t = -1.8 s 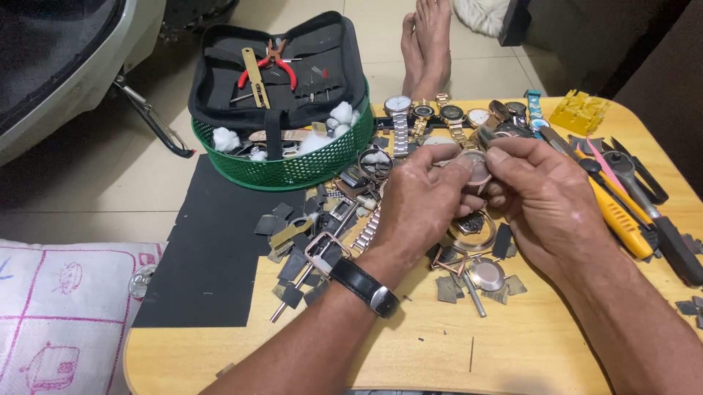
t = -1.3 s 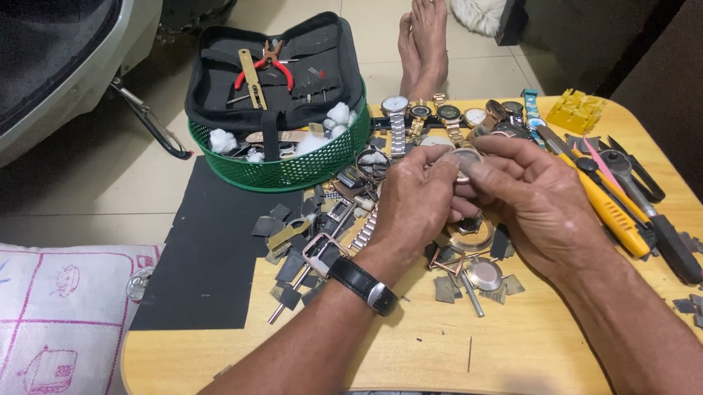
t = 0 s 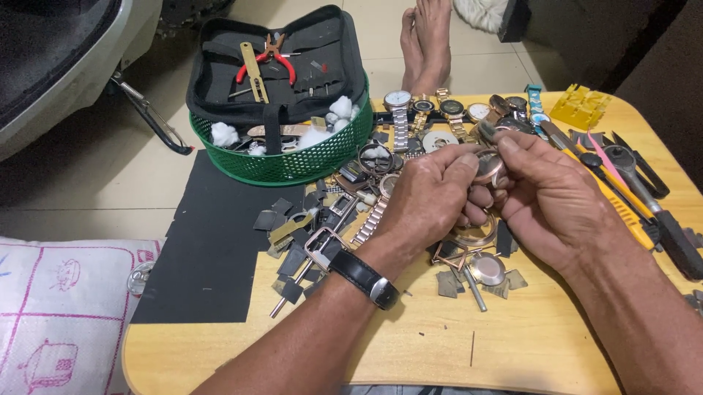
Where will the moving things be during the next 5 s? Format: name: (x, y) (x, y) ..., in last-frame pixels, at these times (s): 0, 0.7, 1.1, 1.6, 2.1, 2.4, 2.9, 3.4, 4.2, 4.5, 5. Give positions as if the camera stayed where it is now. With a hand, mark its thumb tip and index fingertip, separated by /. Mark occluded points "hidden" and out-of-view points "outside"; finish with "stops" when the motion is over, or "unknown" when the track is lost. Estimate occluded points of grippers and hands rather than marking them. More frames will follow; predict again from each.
round rose-gold watch case: (488, 169) (474, 160) (483, 165) (496, 172) (473, 161) (477, 168) (480, 165) (487, 173) (474, 164) (472, 163) (488, 174)
left hand: (473, 162)/(486, 151) (461, 154)/(469, 152) (472, 158)/(479, 159) (486, 168)/(488, 151) (465, 154)/(459, 146) (471, 158)/(462, 159) (467, 159)/(464, 145) (480, 166)/(481, 160) (466, 163)/(456, 139) (467, 158)/(457, 148) (478, 167)/(472, 153)
right hand: (510, 143)/(498, 137) (493, 167)/(485, 131) (510, 148)/(501, 136) (514, 139)/(499, 133) (493, 165)/(493, 133) (498, 161)/(494, 133) (502, 151)/(502, 137) (503, 152)/(499, 138) (498, 156)/(495, 140) (486, 169)/(489, 133) (503, 150)/(498, 138)

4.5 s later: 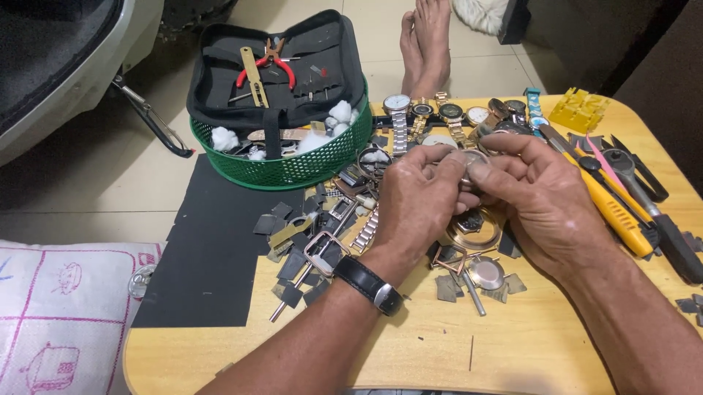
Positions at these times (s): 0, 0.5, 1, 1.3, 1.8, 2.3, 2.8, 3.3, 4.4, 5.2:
round rose-gold watch case: (470, 167) (487, 178) (469, 167) (481, 175) (473, 171) (483, 178) (470, 163) (472, 165) (477, 169) (479, 167)
left hand: (465, 162)/(456, 152) (476, 171)/(470, 157) (459, 158)/(452, 156) (471, 167)/(468, 159) (463, 164)/(462, 154) (471, 173)/(473, 158) (460, 160)/(455, 152) (459, 157)/(461, 152) (479, 184)/(471, 158) (474, 185)/(471, 143)
right hand: (485, 173)/(488, 137) (501, 154)/(497, 142) (485, 171)/(483, 137) (499, 157)/(496, 145) (495, 164)/(488, 146) (503, 156)/(494, 140) (489, 173)/(480, 141) (496, 160)/(485, 146) (488, 161)/(487, 160) (506, 153)/(492, 153)

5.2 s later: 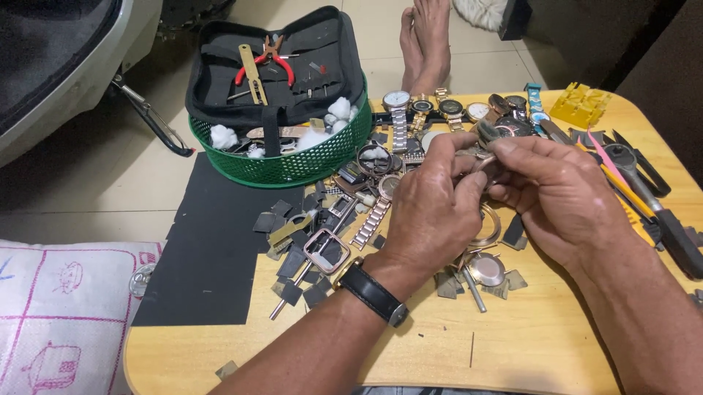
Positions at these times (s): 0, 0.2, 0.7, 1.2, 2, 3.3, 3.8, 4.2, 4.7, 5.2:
round rose-gold watch case: (480, 162) (481, 160) (478, 162) (488, 166) (487, 171) (478, 172) (488, 180) (483, 170) (476, 165) (465, 177)
folded gray sandpaper piece: (487, 133) (486, 132) (486, 133) (488, 133) (487, 133) (487, 132) (486, 134) (489, 134) (487, 134) (480, 159)
left hand: (475, 180)/(472, 138) (472, 178)/(469, 133) (469, 176)/(465, 133) (475, 173)/(473, 146) (467, 174)/(472, 141) (479, 177)/(474, 158) (490, 182)/(492, 168) (480, 177)/(470, 155) (476, 175)/(468, 150) (474, 184)/(474, 176)
right hand: (507, 148)/(493, 148) (513, 147)/(503, 140) (510, 150)/(498, 147) (513, 148)/(503, 140) (511, 150)/(498, 145) (502, 156)/(495, 148) (507, 153)/(498, 139) (510, 145)/(503, 138) (506, 152)/(495, 144) (490, 161)/(489, 152)

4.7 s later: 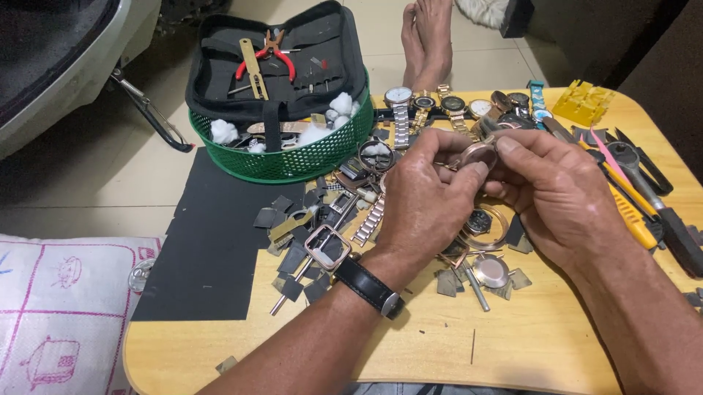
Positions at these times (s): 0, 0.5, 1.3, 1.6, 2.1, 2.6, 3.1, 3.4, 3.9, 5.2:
round rose-gold watch case: (477, 160) (466, 173) (460, 173) (465, 170) (463, 174) (475, 172) (477, 163) (486, 157) (485, 168) (470, 176)
folded gray sandpaper piece: (488, 129) (481, 154) (468, 154) (471, 152) (466, 155) (478, 159) (489, 132) (490, 130) (488, 154) (472, 151)
left hand: (477, 171)/(469, 145) (475, 180)/(475, 172) (471, 183)/(462, 136) (468, 183)/(457, 132) (465, 181)/(466, 126) (480, 185)/(475, 171) (479, 179)/(467, 174) (485, 170)/(472, 155) (490, 187)/(488, 176) (484, 187)/(471, 163)
right hand: (507, 147)/(496, 139) (491, 156)/(490, 148) (478, 170)/(480, 165) (491, 162)/(474, 155) (478, 169)/(485, 174) (499, 163)/(499, 160) (505, 157)/(489, 144) (520, 146)/(506, 129) (506, 158)/(504, 144) (487, 169)/(493, 151)

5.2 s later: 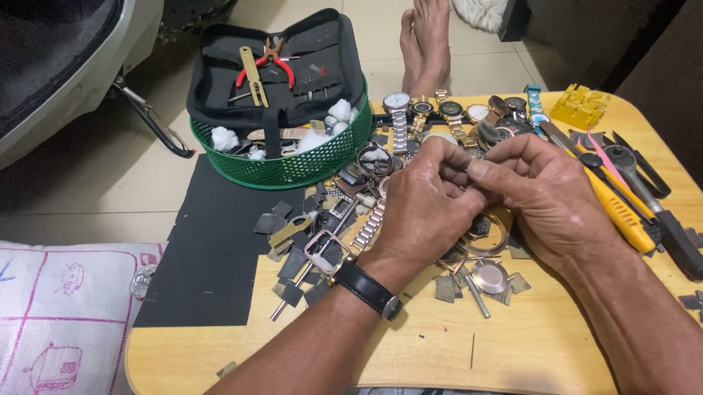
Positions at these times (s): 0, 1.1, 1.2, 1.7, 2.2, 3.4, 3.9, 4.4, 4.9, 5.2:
round rose-gold watch case: (468, 181) (482, 171) (485, 177) (477, 170) (489, 184) (467, 177) (465, 177) (470, 167) (456, 143) (458, 142)
folded gray sandpaper piece: (470, 157) (488, 136) (488, 135) (489, 137) (488, 137) (482, 140) (483, 140) (485, 141) hidden hidden
black and blue toothbrush: hidden hidden hidden hidden hidden hidden (603, 232) (603, 232) (538, 174) (533, 133)
left hand: (482, 193)/(469, 169) (472, 171)/(470, 140) (482, 176)/(487, 144) (478, 181)/(462, 113) (484, 190)/(482, 178) (479, 190)/(475, 178) (474, 185)/(473, 175) (474, 168)/(463, 167) (435, 139)/(443, 133) (445, 147)/(443, 129)
right hand: (485, 175)/(491, 156) (508, 152)/(498, 149) (506, 153)/(492, 150) (497, 157)/(492, 161) (506, 159)/(501, 149) (488, 165)/(482, 152) (489, 163)/(481, 161) (509, 154)/(512, 151) (520, 176)/(534, 169) (541, 148)/(549, 150)

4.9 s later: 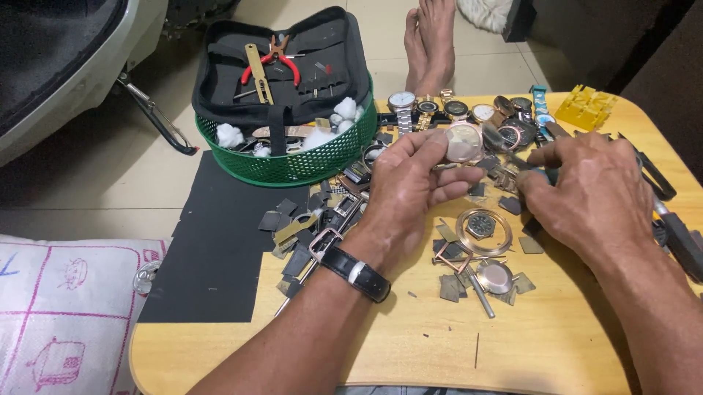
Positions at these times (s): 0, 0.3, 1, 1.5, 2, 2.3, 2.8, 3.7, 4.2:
round rose-gold watch case: (462, 143) (464, 142) (463, 139) (452, 133) (447, 132) (450, 137) (454, 141) (463, 143) (473, 151)
black and blue toothbrush: (544, 174) (540, 133) (507, 149) (512, 153) (505, 160) (486, 164) (491, 159) (503, 159) (508, 153)
left hand: (442, 138)/(449, 133) (451, 146)/(449, 129) (452, 151)/(450, 124) (442, 144)/(431, 121) (434, 138)/(436, 113) (431, 124)/(454, 136) (435, 127)/(463, 136) (444, 126)/(471, 138) (449, 120)/(484, 155)
right hand: (526, 177)/(540, 170) (547, 148)/(555, 151) (524, 159)/(517, 164) (530, 166)/(526, 173) (521, 171)/(514, 189) (500, 175)/(494, 184) (505, 168)/(501, 193) (520, 169)/(512, 192) (524, 162)/(522, 169)

